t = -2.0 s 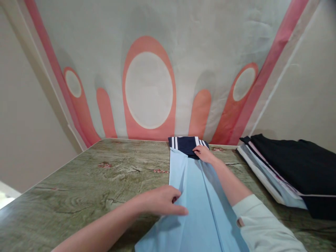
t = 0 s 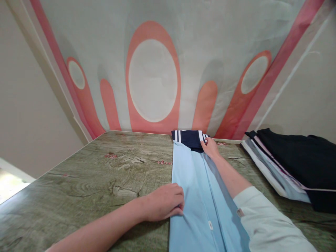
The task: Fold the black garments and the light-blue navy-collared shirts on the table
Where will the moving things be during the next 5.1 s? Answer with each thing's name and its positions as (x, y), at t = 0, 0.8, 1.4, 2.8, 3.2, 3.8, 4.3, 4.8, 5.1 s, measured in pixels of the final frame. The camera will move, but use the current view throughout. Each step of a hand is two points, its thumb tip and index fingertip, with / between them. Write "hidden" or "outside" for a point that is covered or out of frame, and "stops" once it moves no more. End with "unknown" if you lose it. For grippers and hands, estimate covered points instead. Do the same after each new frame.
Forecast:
light-blue shirt with navy collar: (201, 188) (197, 187) (197, 185) (194, 177) (194, 177) (192, 176) stops
left hand: (185, 216)/(182, 213) outside/(191, 250) outside (158, 198)/(160, 189) (152, 195)/(158, 192) (145, 188)/(150, 185) (144, 184)/(150, 180) (149, 189)/(159, 188) (151, 187)/(160, 187)
right hand: (202, 141)/(205, 139) (201, 143)/(202, 140) (201, 142)/(203, 139) (202, 143)/(200, 138) (201, 143)/(197, 139) (200, 144)/(195, 139) (199, 144)/(196, 141) (198, 147)/(194, 143) (197, 164)/(194, 160)

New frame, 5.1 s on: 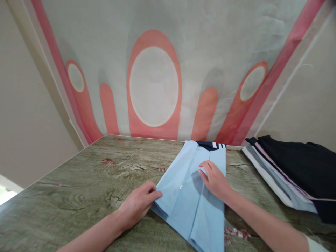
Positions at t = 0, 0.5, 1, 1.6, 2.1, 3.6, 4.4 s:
light-blue shirt with navy collar: (194, 185) (197, 187) (198, 188) (198, 188) (203, 192) (206, 195) (205, 194)
left hand: (153, 197)/(163, 197) (154, 204)/(167, 198) (168, 206)/(161, 209) (170, 237)/(168, 221) (182, 206)/(190, 201) (184, 196)/(182, 199) (183, 170)/(186, 164)
right hand: (200, 172)/(197, 167) (209, 205)/(203, 190) (211, 209)/(204, 204) (213, 215)/(209, 216) (235, 241)/(242, 249) (227, 204)/(219, 188) (218, 166)/(214, 160)

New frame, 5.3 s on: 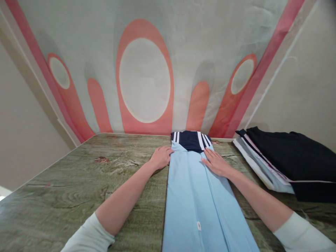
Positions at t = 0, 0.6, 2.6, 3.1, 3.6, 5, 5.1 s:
light-blue shirt with navy collar: (198, 186) (197, 186) (192, 181) (192, 182) (192, 181) (195, 185) (195, 185)
left hand: (171, 156)/(175, 153) (174, 166)/(177, 155) (172, 134)/(171, 135) (172, 133)/(171, 134) unknown

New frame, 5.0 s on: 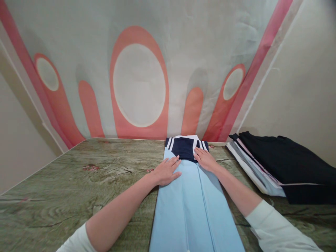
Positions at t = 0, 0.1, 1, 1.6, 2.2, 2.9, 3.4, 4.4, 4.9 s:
light-blue shirt with navy collar: (191, 192) (191, 192) (192, 198) (191, 185) (191, 181) (190, 182) (191, 181) (191, 190) (190, 192)
left hand: (181, 174)/(182, 162) (181, 174)/(182, 162) (177, 188)/(180, 173) (180, 172)/(180, 160) (180, 197)/(183, 179) (161, 232)/(161, 228) (159, 229)/(161, 231) outside unknown
right hand: (195, 154)/(195, 149) (198, 154)/(198, 148) (200, 171)/(201, 163) (193, 162)/(195, 153) (197, 181)/(196, 168) (236, 239)/(230, 232) (246, 238)/(238, 236) outside unknown

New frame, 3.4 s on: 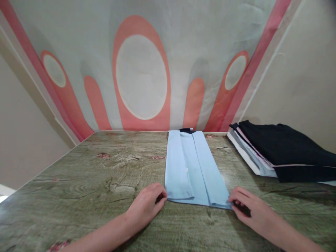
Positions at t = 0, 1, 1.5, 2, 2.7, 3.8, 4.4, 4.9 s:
light-blue shirt with navy collar: (191, 164) (191, 171) (190, 173) (189, 176) (188, 179) (186, 175) (187, 173) (187, 171)
left hand: (164, 199)/(166, 201) (160, 221)/(167, 223) unknown
right hand: (236, 206)/(229, 205) (252, 234)/(242, 235) unknown

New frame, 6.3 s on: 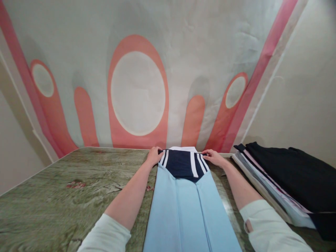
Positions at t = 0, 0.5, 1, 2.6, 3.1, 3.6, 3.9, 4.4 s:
left hand: (163, 153)/(163, 151) (165, 155)/(164, 153) (168, 154)/(163, 152) (162, 150)/(163, 153) (163, 150)/(165, 149) (178, 169)/(176, 160) stops
right hand: (203, 157)/(202, 154) (202, 154)/(200, 155) (200, 152)/(202, 157) (205, 152)/(204, 155) (204, 153)/(204, 155) (206, 152)/(206, 152) (208, 153)/(207, 150) (197, 162)/(198, 155)

